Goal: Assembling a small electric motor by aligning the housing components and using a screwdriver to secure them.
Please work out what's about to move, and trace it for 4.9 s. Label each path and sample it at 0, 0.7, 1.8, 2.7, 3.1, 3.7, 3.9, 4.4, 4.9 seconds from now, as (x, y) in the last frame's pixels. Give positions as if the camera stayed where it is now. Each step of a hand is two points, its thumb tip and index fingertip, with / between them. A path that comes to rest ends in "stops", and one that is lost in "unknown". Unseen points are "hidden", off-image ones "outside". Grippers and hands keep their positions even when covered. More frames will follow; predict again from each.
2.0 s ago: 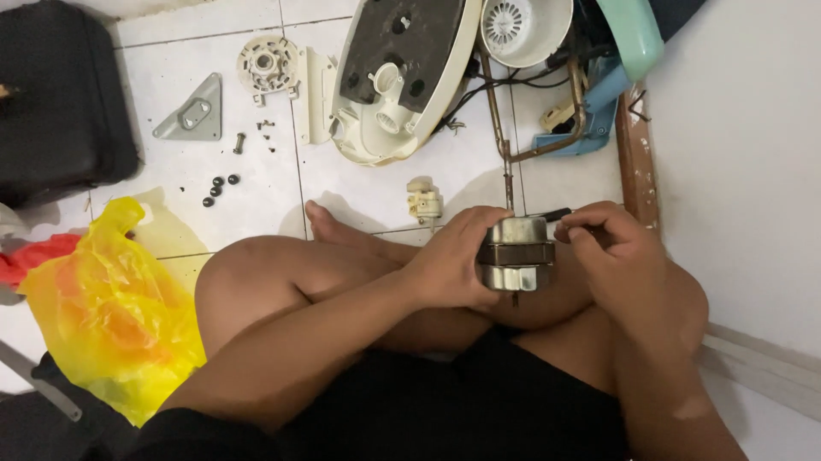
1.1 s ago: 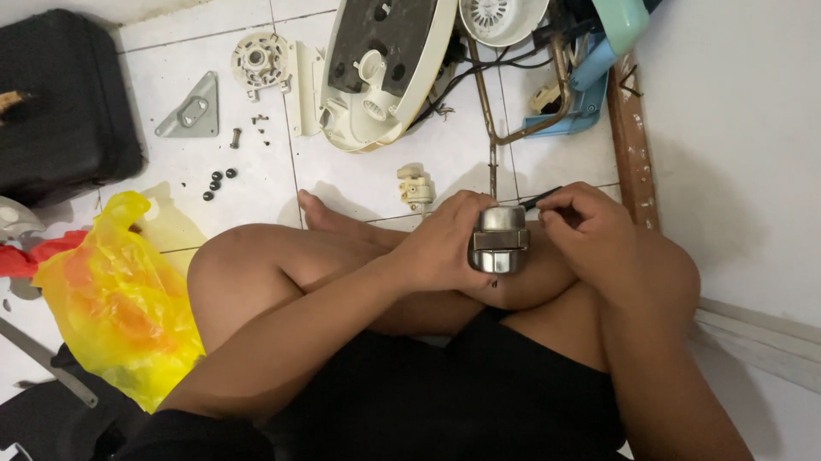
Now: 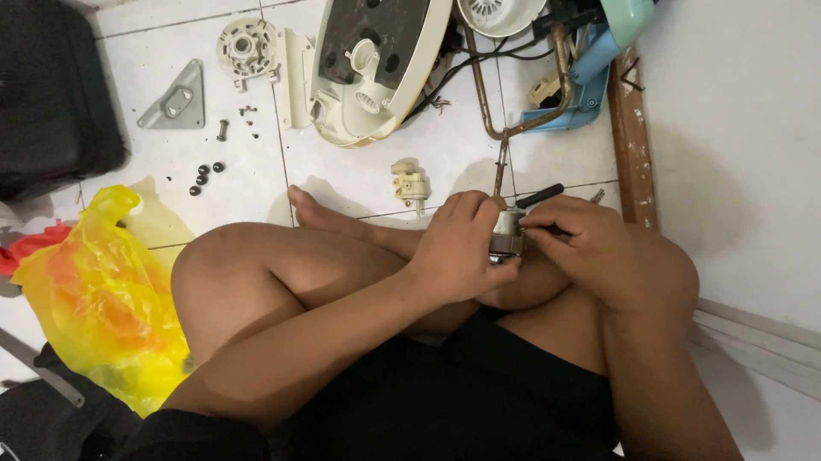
metal electric motor: (503, 238) (504, 239) (507, 241) (501, 246) (502, 249) (491, 241) (482, 228) (457, 182) (449, 177)
black-handled screwdriver: (526, 201) (526, 201) (526, 201) (526, 201) (526, 201) (515, 191) (511, 187) (513, 237) (466, 253)
left hand: (519, 260)/(501, 203) (525, 261)/(504, 202) (514, 265)/(507, 206) (496, 291)/(499, 206) (485, 292)/(499, 214) (482, 284)/(511, 225) (482, 269)/(497, 201) (463, 225)/(457, 147) (461, 225)/(450, 143)
right hand: (531, 225)/(519, 221) (534, 235)/(523, 234) (588, 218)/(572, 218) (580, 186)/(576, 171) (537, 179)/(560, 170) (546, 187)/(549, 196) (565, 181)/(572, 194) (579, 257)/(576, 224) (545, 261)/(552, 223)

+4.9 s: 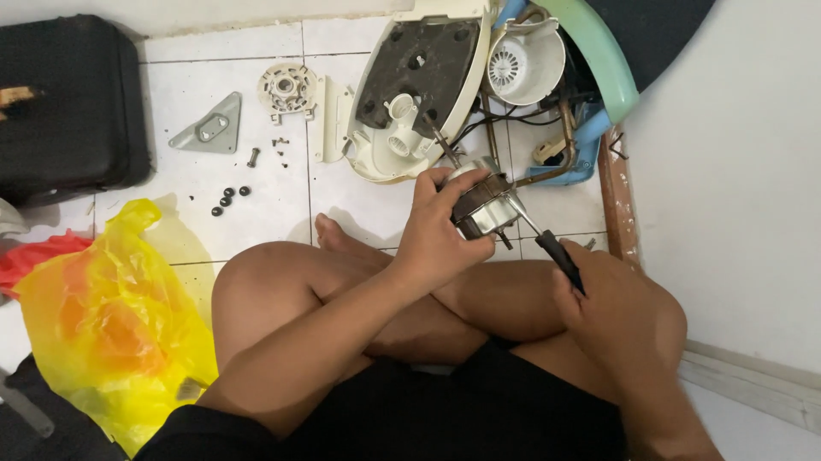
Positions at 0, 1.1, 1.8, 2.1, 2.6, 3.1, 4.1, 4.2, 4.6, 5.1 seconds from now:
metal electric motor: (481, 200) (480, 196) (485, 198) (497, 206) (511, 238) (507, 254) (518, 230) (505, 223) (509, 208) (514, 211)
black-handled screwdriver: (548, 242) (532, 241) (537, 252) (543, 266) (558, 285) (555, 298) (580, 280) (589, 279) (591, 191) (608, 179)
left hand: (487, 242)/(484, 171) (488, 238)/(482, 170) (491, 245)/(492, 178) (495, 255)/(505, 187) (520, 279)/(520, 212) (516, 288)/(519, 232) (527, 267)/(527, 202) (511, 264)/(509, 193) (537, 256)/(522, 195) (533, 266)/(534, 243)
right hand: (560, 275)/(563, 245) (556, 274)/(561, 242) (549, 280)/(562, 268) (566, 279)/(544, 276) (564, 308)/(557, 291) (560, 308)/(550, 296) (579, 283)/(544, 285) (585, 285)/(555, 283) (502, 274)/(535, 176) (504, 277)/(556, 194)

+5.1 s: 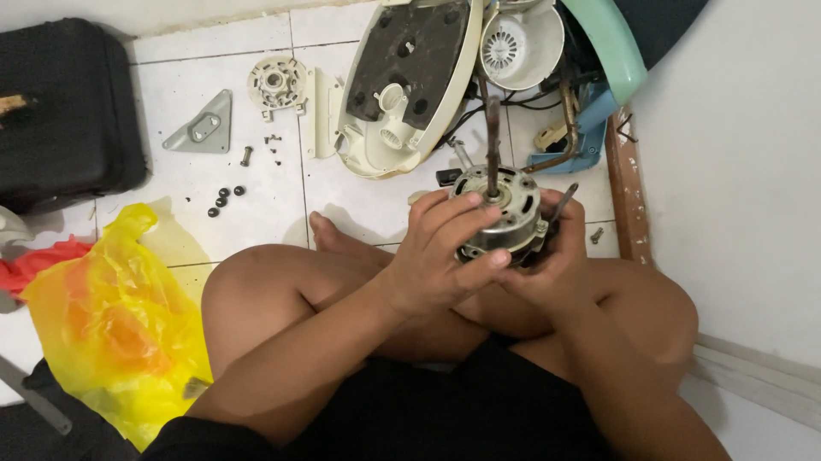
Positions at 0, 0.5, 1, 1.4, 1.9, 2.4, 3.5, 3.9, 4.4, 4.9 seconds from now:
metal electric motor: (498, 218) (509, 225) (482, 199) (470, 194) (461, 185) (460, 190) (461, 201) (453, 184) (458, 200) (479, 265)
black-handled screwdriver: (553, 223) (552, 173) (558, 195) (519, 223) (499, 226) stops
small metal bolt: (597, 236) (597, 236) (597, 236) (597, 236) (597, 236) hidden hidden (498, 188) (486, 190) (478, 192)
left hand: (517, 276)/(513, 256) (512, 280)/(497, 168) (507, 251)/(464, 150) (494, 237)/(450, 148) (492, 233)/(434, 144) (485, 236)/(438, 150) (475, 210)/(443, 166) (482, 219)/(430, 152) (482, 241)/(443, 161) (489, 305)/(472, 242)
right hand: (489, 285)/(544, 197) (561, 247)/(521, 183) (561, 182)/(540, 168) (525, 227)/(516, 215) (573, 200)/(588, 195) (601, 240)/(610, 234) (590, 196)/(592, 196) (510, 203)/(506, 195) (526, 184)/(534, 177) (481, 202)/(478, 194)

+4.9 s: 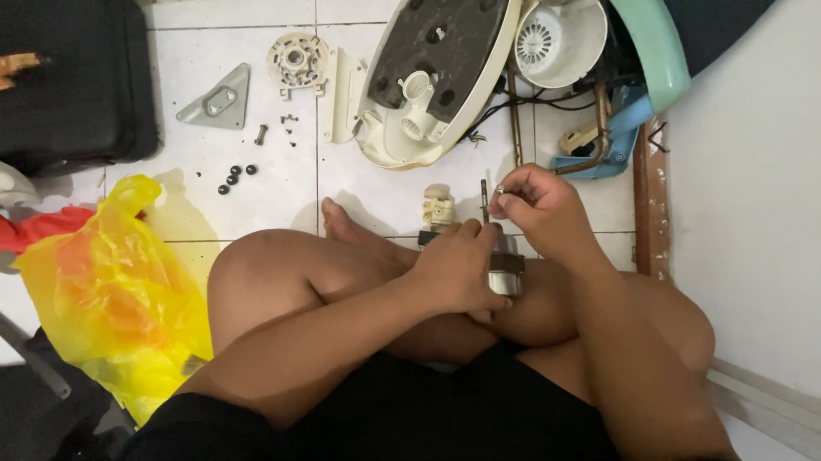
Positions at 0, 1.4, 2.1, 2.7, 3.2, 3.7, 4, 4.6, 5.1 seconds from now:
metal electric motor: (495, 264) (473, 269) (473, 269) (473, 269) (473, 269) (473, 269) (473, 269) (473, 269) (481, 264)
small metal bolt: (499, 190) (464, 203) (461, 205) (458, 206) (461, 205) (463, 205) (463, 203) (476, 194) (479, 193)
left hand: (503, 306)/(489, 241) (448, 228)/(446, 220) (455, 204)/(452, 206) (459, 213)/(459, 205) (454, 194)/(446, 213) (446, 198)/(458, 186) (449, 198)/(452, 202) (451, 212)/(458, 218) (476, 302)/(465, 227)
right hand: (502, 200)/(499, 192) (472, 213)/(467, 214) (469, 216)/(465, 220) (470, 217)/(466, 220) (466, 218)/(464, 222) (473, 214)/(469, 218) (473, 214)/(469, 218) (484, 204)/(476, 208) (487, 203)/(481, 204)

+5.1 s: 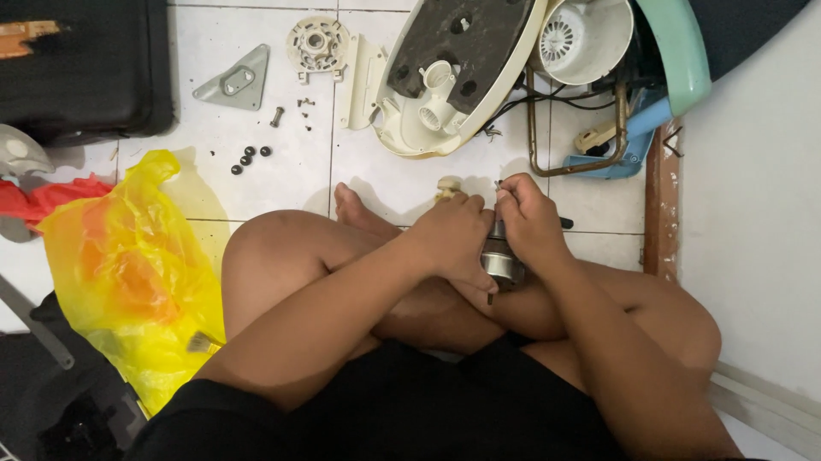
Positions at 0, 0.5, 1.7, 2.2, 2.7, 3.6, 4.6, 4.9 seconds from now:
metal electric motor: (496, 255) (493, 252) (497, 255) (522, 216) (553, 232) (558, 224) (553, 221) (551, 222)
left hand: (489, 292)/(480, 217) (486, 292)/(476, 222) (485, 293)/(487, 220) (517, 262)/(503, 181) (547, 287)/(540, 182) (540, 225)/(546, 221) stops
right hand: (504, 194)/(497, 194) (541, 244)/(540, 232) (515, 269)/(519, 245) (549, 232)/(553, 201) (557, 270)/(578, 186) (519, 255)/(584, 194) (515, 249)/(581, 197) (513, 249)/(579, 197)

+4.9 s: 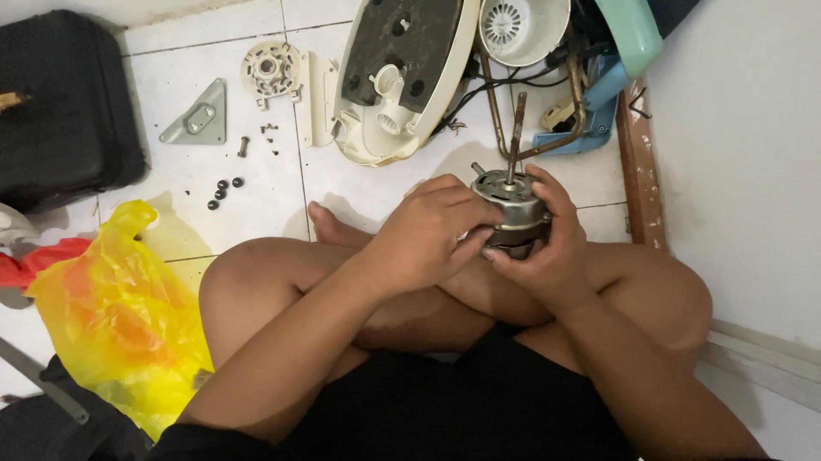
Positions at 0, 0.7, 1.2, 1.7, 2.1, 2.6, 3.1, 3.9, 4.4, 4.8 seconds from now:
metal electric motor: (511, 214) (512, 213) (512, 211) (514, 213) (512, 212) (496, 231) (488, 227) (410, 155) (376, 142) (386, 147)
black-handled screwdriver: (504, 201) (504, 201) (504, 201) (504, 201) (504, 201) (504, 201) (504, 201) (504, 201) (493, 197) (519, 131)
left hand: (492, 227)/(498, 222) (487, 232)/(490, 222) (478, 229)/(483, 215) (486, 232)/(479, 215) (475, 224)/(472, 205) (496, 220)/(464, 177) (484, 220)/(480, 181) (350, 131)/(389, 118) (319, 122)/(353, 111) (341, 126)/(369, 108)
right hand: (481, 246)/(537, 185) (484, 242)/(539, 184) (481, 242)/(536, 184) (481, 247)/(540, 188) (483, 244)/(540, 182) (500, 267)/(513, 177) (497, 246)/(499, 172) (512, 133)/(518, 150) (505, 210)/(509, 203) (506, 160)/(520, 133)

